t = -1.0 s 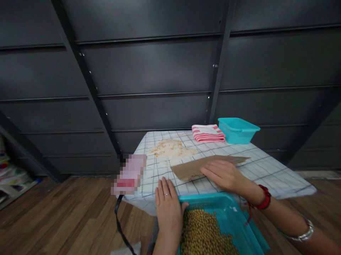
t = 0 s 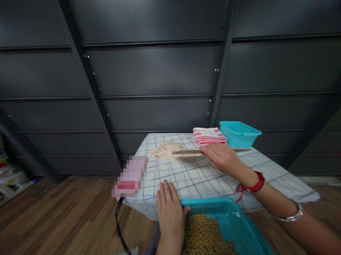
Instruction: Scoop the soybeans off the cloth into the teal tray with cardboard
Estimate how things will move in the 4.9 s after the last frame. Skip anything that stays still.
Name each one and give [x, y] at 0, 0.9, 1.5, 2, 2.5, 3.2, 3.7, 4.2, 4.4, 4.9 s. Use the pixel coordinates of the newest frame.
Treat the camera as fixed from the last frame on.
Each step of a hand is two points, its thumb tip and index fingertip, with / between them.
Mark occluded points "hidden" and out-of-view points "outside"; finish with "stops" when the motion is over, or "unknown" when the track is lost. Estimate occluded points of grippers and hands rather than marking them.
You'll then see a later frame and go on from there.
brown cardboard piece: [201, 152] [191, 146] [190, 145] [191, 144] [186, 141] [181, 148] [186, 145] [185, 146] [186, 141] [192, 142]
left hand: [180, 203]/[171, 184] [179, 201]/[170, 184] [180, 200]/[170, 184] [179, 201]/[170, 184] [181, 202]/[181, 183] stops
right hand: [206, 151]/[199, 150] [191, 150]/[187, 149] [195, 146]/[189, 146] [195, 143]/[190, 144] [187, 139]/[182, 140] [183, 146]/[177, 147] [190, 143]/[183, 144] [189, 144]/[181, 145] [191, 142]/[182, 142] [196, 141]/[188, 140]

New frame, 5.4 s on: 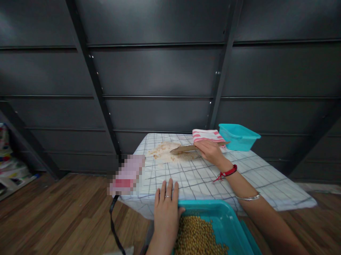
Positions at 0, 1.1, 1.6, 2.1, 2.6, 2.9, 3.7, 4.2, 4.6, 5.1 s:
brown cardboard piece: [193, 148] [194, 151] [192, 154] [193, 155] [193, 156] [193, 153] [195, 158] [196, 159] [198, 161] [199, 161]
right hand: [200, 146]/[193, 146] [203, 150]/[193, 149] [201, 151]/[192, 151] [202, 152]/[194, 152] [202, 154]/[193, 154] [200, 152]/[192, 152] [202, 155]/[193, 156] [202, 156]/[194, 157] [205, 159]/[197, 160] [207, 162]/[199, 163]

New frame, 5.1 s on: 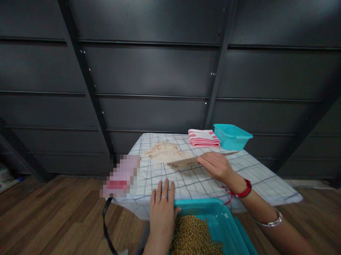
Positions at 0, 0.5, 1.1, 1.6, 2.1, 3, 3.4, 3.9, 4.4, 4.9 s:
brown cardboard piece: [195, 161] [195, 162] [202, 164] [210, 166] [212, 172] [211, 163] [210, 163] [217, 184] [220, 196] [226, 199]
right hand: [203, 162]/[195, 162] [202, 163]/[196, 164] [212, 165]/[203, 166] [221, 170]/[211, 170] [223, 174]/[213, 174] [214, 158]/[207, 159] [214, 159]/[207, 160] [226, 186]/[219, 188] [238, 200]/[230, 202] [244, 202]/[235, 205]

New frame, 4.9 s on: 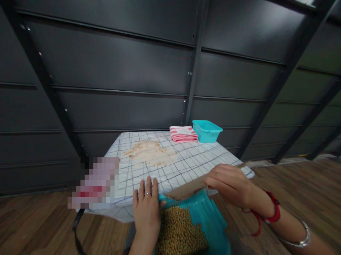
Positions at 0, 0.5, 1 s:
brown cardboard piece: [200, 184] [201, 176] [178, 148]
right hand: [213, 184]/[207, 188] [211, 183]/[203, 182] [182, 146]/[178, 147]

